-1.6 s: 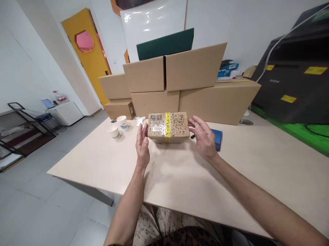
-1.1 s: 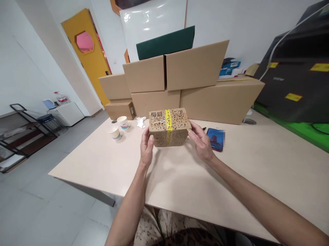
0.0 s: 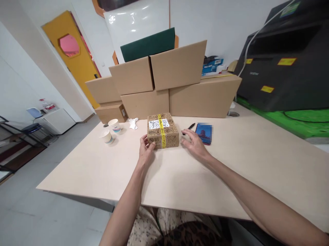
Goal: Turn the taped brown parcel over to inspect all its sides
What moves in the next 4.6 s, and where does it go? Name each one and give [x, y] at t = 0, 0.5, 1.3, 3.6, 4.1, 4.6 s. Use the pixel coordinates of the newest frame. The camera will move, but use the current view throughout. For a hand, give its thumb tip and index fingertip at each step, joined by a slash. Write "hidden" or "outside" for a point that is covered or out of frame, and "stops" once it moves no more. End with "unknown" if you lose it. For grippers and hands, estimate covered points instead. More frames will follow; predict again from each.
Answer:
smartphone with blue screen: [204, 133] [202, 130] [198, 132] [200, 129] [196, 134] [200, 134]
black marker pen: [191, 127] [191, 127] [191, 127] [191, 127] [191, 127] [179, 130]
left hand: [155, 142]/[148, 136] [155, 140]/[147, 134] [154, 139]/[144, 133] [148, 137]/[147, 134] unknown
right hand: [181, 138]/[179, 132] [191, 133]/[207, 127] [196, 127]/[204, 131] [202, 126]/[205, 133] [203, 131]/[207, 133] [184, 134]/[187, 135]

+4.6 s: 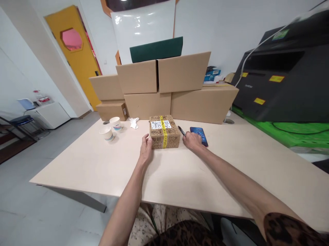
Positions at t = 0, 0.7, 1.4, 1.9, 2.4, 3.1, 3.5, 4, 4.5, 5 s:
brown parcel with yellow tape: [164, 132] [164, 139] [167, 138] [164, 133] [167, 136] [167, 126] [164, 137] [160, 127] [161, 136] [166, 139]
right hand: [183, 136]/[186, 137] [194, 123]/[184, 116] [184, 129]/[177, 128] [195, 127]/[182, 125] [183, 131]/[179, 128] [199, 126]/[188, 126] [190, 130]/[181, 130] [186, 132]/[180, 130] [183, 135]/[178, 135] [187, 128]/[185, 124]

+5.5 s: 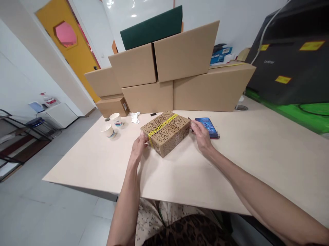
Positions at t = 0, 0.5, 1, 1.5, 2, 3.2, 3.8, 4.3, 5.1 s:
brown parcel with yellow tape: [166, 133] [170, 127] [168, 127] stops
smartphone with blue screen: [208, 127] [208, 127] [208, 127] [208, 127] [208, 127] [208, 125] [167, 142] [209, 106] [203, 126]
left hand: [140, 130]/[147, 140] [134, 131]/[138, 122] [145, 130]/[145, 126] [139, 133]/[136, 120] [156, 136]/[150, 123] [148, 131]/[137, 126] [144, 130]/[138, 125] stops
right hand: [192, 123]/[190, 122] [210, 115]/[201, 110] [191, 122]/[188, 120] [207, 116]/[199, 110] [191, 122]/[184, 118] [205, 118]/[213, 123] [176, 139]/[178, 141] [214, 109]/[214, 116] [205, 126]/[207, 131]

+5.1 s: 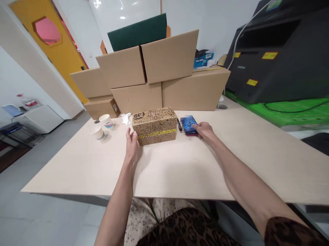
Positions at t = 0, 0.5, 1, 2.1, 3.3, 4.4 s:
brown parcel with yellow tape: [155, 126] [155, 126] [155, 121] [155, 130] [156, 127] [165, 123]
smartphone with blue screen: [190, 125] [189, 126] [182, 129] stops
left hand: [135, 130]/[129, 127] [139, 131]/[138, 127] [137, 132]/[135, 125] [134, 130]/[137, 127] [141, 135]/[146, 125] [149, 134]/[149, 133]
right hand: [192, 125]/[194, 129] [194, 128]/[197, 129] [185, 116]/[180, 113] [176, 121]/[171, 121] [170, 126]/[162, 129] [192, 113]/[188, 108]

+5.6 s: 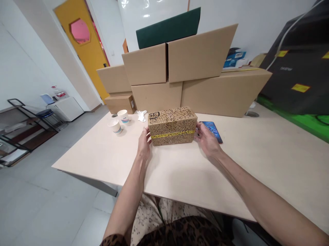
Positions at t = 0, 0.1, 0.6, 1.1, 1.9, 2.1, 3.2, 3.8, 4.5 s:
brown parcel with yellow tape: [172, 126] [173, 124] [176, 135] [173, 129] [175, 129] [175, 131] [177, 125] [179, 123] [176, 138]
left hand: [144, 125]/[153, 127] [141, 125]/[149, 127] [142, 125]/[150, 127] [155, 133]/[151, 124] [148, 127]/[151, 125] [153, 129]/[153, 123] [156, 131]/[158, 121] [154, 134]/[159, 124] [155, 139]/[161, 124]
right hand: [200, 123]/[194, 124] [206, 121]/[197, 124] [205, 121]/[197, 124] [202, 122]/[196, 122] [207, 120]/[201, 124] [205, 122]/[199, 120] [183, 136]/[181, 136] [199, 127]/[188, 124] [190, 132]/[181, 125]

